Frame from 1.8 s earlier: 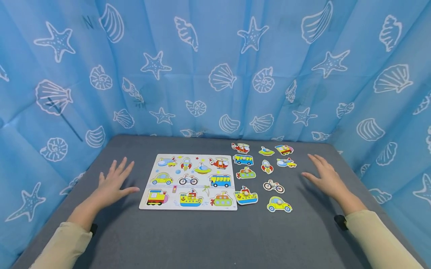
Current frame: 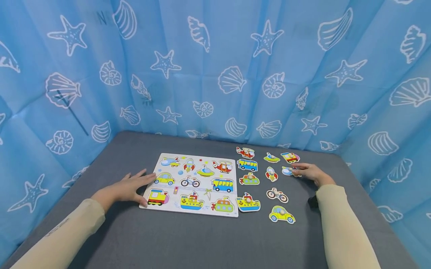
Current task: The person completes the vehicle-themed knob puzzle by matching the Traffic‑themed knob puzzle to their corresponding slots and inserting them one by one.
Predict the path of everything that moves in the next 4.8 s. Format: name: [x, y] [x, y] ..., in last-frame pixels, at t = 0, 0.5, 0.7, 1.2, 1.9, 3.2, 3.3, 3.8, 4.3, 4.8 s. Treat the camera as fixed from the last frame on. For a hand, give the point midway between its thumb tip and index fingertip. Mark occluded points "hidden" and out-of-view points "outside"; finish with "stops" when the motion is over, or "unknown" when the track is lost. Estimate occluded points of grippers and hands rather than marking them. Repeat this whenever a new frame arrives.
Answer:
blue and yellow airplane puzzle piece: [291, 172] [291, 172] [291, 172] [291, 172] [281, 169] [249, 160] [247, 160] [236, 158] [229, 158] [220, 158]
right hand: [296, 168] [294, 170] [292, 170] [294, 171] [285, 166] [255, 158] [251, 158] [240, 156] [234, 155] [225, 154]

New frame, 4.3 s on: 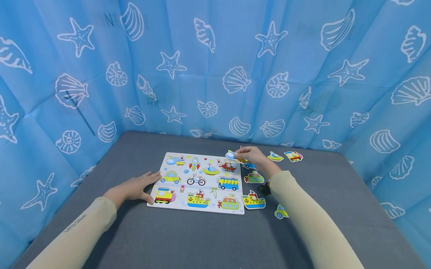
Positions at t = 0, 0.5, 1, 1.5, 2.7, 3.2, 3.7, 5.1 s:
blue and yellow airplane puzzle piece: [234, 156] [225, 157] [217, 158] [210, 158] [191, 160] [186, 161] [181, 162] [175, 160]
right hand: [239, 154] [230, 153] [222, 155] [214, 156] [196, 158] [190, 159] [185, 159] [178, 158]

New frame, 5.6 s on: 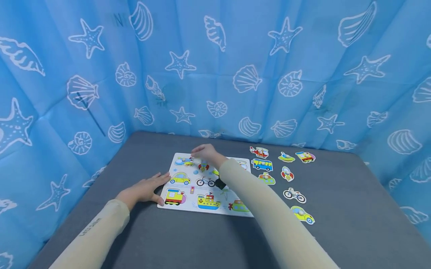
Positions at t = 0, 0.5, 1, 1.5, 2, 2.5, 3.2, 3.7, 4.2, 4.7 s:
right hand: [196, 154] [207, 153] [220, 152] [233, 153] [243, 154] [256, 155] [273, 158] [280, 161] [288, 167] [294, 169]

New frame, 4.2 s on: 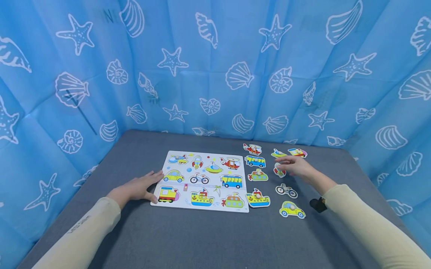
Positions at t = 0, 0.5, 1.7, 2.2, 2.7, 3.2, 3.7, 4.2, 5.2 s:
red-finned rocket puzzle piece: [279, 170] [279, 170] [280, 170] [279, 169] [274, 166] [261, 164] [249, 161] [239, 161] [220, 161]
right hand: [280, 163] [286, 166] [283, 170] [281, 169] [277, 165] [263, 162] [252, 160] [243, 160] [225, 159]

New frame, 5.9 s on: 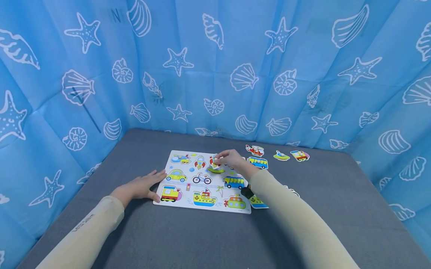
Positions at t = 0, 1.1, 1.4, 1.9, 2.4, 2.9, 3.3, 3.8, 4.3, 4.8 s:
red-finned rocket puzzle piece: [215, 161] [203, 164] [201, 165] stops
right hand: [218, 160] [207, 161] [205, 162] [203, 163] [203, 162] [203, 161] [203, 163] [216, 156] [239, 153] [261, 152]

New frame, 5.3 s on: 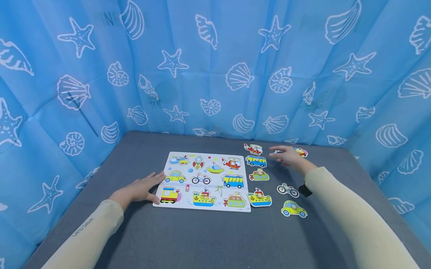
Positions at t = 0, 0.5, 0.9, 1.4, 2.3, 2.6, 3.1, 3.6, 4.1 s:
yellow flying saucer puzzle piece: [279, 154] [279, 154] [279, 154] [279, 157] [279, 159] [277, 158] [270, 157] [262, 158] [255, 158]
right hand: [275, 152] [284, 153] [284, 152] [284, 155] [284, 157] [281, 156] [275, 156] [267, 156] [258, 157]

